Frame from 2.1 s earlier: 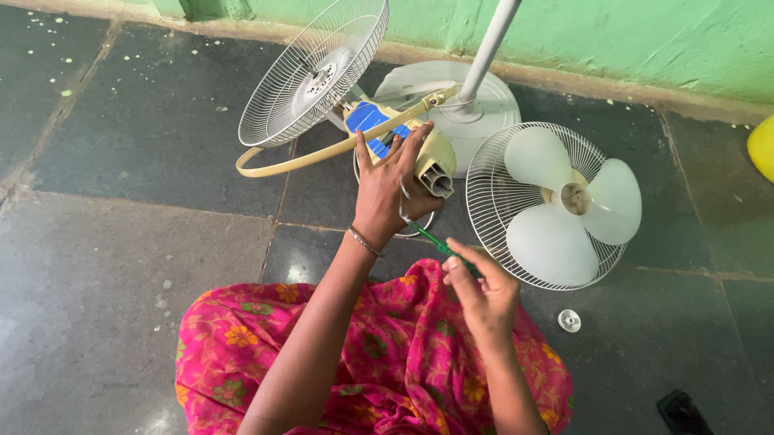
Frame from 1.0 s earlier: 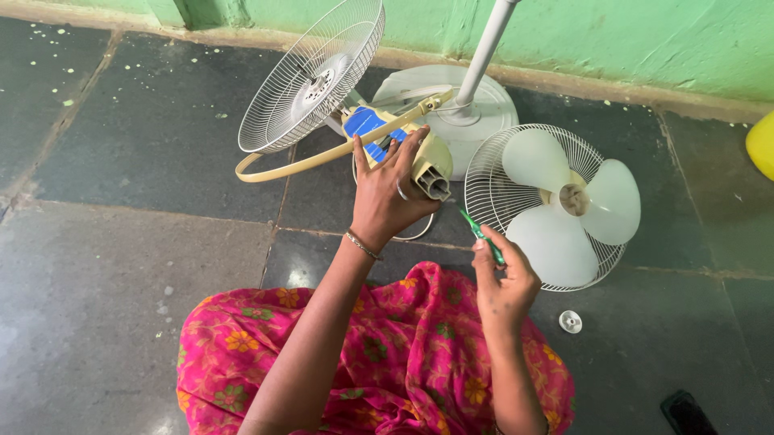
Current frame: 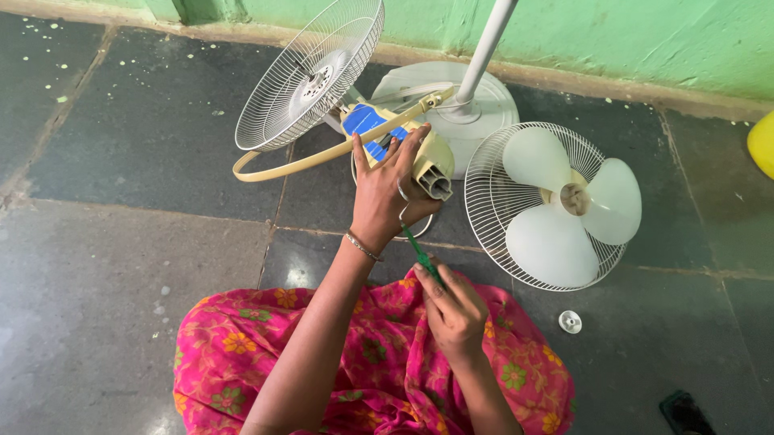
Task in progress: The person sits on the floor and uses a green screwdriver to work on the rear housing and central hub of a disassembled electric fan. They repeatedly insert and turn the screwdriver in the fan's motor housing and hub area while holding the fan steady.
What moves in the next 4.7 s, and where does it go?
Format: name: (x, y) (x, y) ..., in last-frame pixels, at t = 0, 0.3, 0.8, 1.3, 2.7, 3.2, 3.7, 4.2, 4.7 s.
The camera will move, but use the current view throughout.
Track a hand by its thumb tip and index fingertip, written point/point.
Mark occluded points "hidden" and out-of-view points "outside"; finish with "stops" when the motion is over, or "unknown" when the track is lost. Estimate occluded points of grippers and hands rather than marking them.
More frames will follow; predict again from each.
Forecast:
green screwdriver: (423, 259) (427, 255) (441, 261) (494, 240) (459, 245) (467, 235) (454, 231) (455, 222) (433, 198)
right hand: (427, 279)/(420, 262) (431, 280)/(427, 263) (456, 273)/(450, 268) (489, 256)/(496, 239) (462, 253)/(463, 240) (466, 246)/(470, 229) (456, 261)/(461, 239) (459, 234)/(463, 219) (443, 216)/(442, 198)

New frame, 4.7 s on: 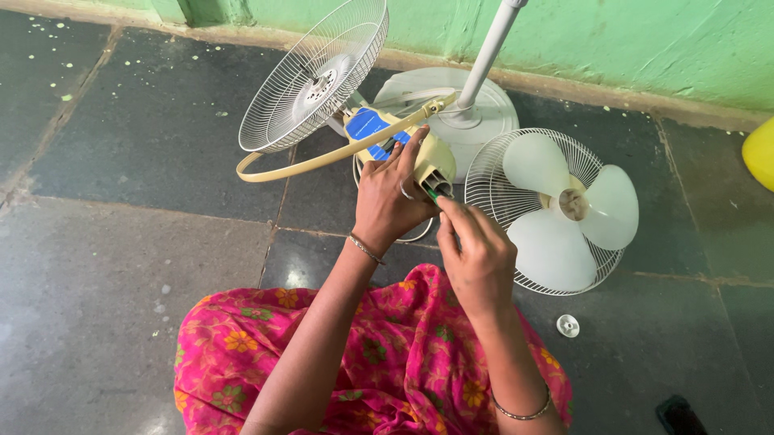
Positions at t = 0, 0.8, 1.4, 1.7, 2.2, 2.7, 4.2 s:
green screwdriver: (438, 198) (458, 218) (469, 211) (474, 214) (461, 206) (456, 171) (509, 156)
right hand: (447, 216)/(446, 199) (466, 236)/(468, 218) (478, 231)/(481, 210) (483, 232)/(487, 213) (468, 224)/(469, 210) (441, 193)/(445, 174) (491, 177)/(495, 169)

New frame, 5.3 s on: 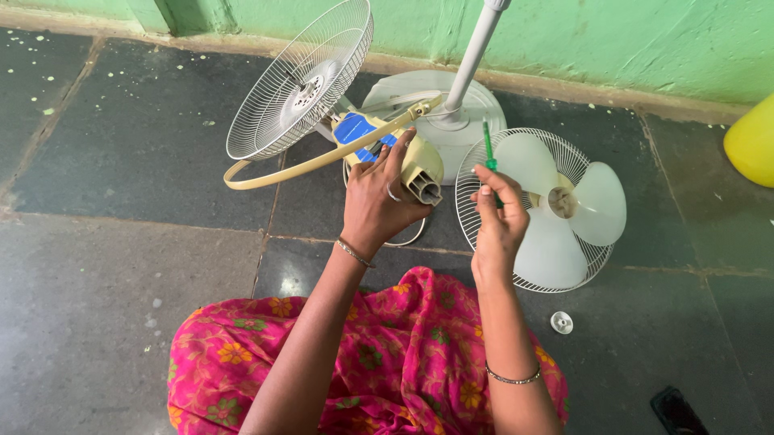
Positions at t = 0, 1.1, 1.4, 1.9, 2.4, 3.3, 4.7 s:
green screwdriver: (491, 161) (472, 160) (479, 149) (480, 169) (487, 175) (440, 180) (550, 162)
right hand: (480, 188)/(478, 172) (472, 195)/(454, 195) (481, 188)/(474, 149) (472, 200)/(472, 192) (464, 204)/(477, 212) (414, 215)/(417, 199) (510, 177)/(523, 157)

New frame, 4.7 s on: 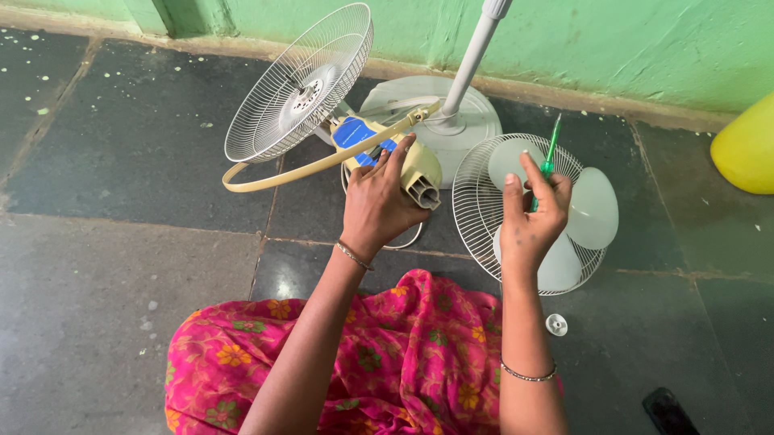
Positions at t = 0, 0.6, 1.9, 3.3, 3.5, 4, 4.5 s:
green screwdriver: (548, 164) (545, 172) hidden (511, 173) (461, 153) (475, 154) (446, 216)
cream fan motor housing with rear grille and rim: (353, 134) (353, 133) (368, 133) (370, 134) (364, 137) (356, 137) (356, 137)
right hand: (508, 179)/(522, 159) (503, 183)/(521, 158) (513, 205)/(508, 191) (493, 185)/(492, 169) (434, 174)/(439, 155) (447, 161)/(447, 158) (420, 233)/(420, 223)

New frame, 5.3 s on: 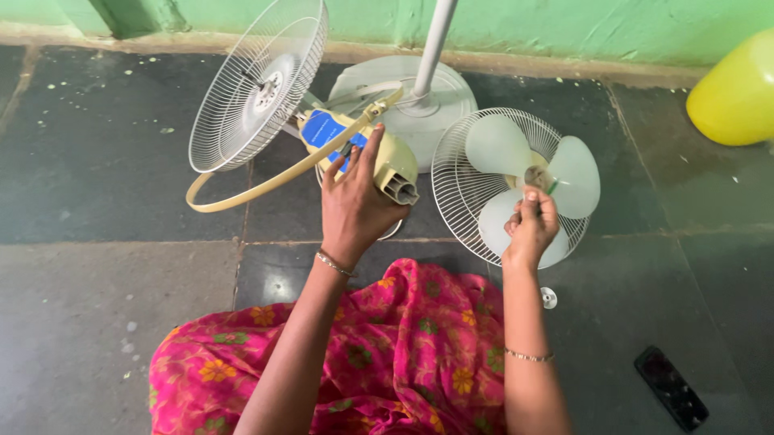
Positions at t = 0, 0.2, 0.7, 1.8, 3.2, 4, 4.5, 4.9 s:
green screwdriver: (550, 190) (514, 208) (495, 220) (445, 210) (394, 194) (374, 185) (423, 192) (393, 196)
left hand: (408, 201)/(378, 127) (409, 199)/(380, 126) (411, 195)/(380, 120) (401, 204)/(370, 131) (393, 199)/(355, 115) (387, 196)/(361, 130) stops
right hand: (529, 194)/(523, 192) (501, 214)/(496, 203) (496, 238)/(484, 218) (441, 214)/(448, 200) (384, 199)/(390, 193) (373, 200)/(374, 187) (429, 204)/(430, 189) (395, 205)/(400, 192)

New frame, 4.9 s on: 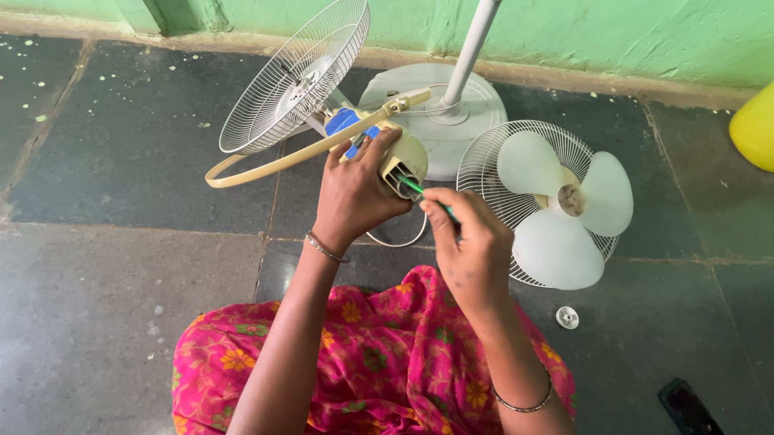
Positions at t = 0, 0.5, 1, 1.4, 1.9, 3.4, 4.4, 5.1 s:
green screwdriver: (426, 195) (404, 180) (433, 197) (407, 191) (401, 183) (458, 197) (418, 196) (433, 205)
right hand: (426, 204)/(433, 192) (411, 200)/(402, 184) (444, 217)/(444, 199) (421, 217)/(412, 200) (408, 206)/(391, 188) (466, 214)/(464, 197) (423, 211)/(429, 200) (437, 217)/(439, 197)

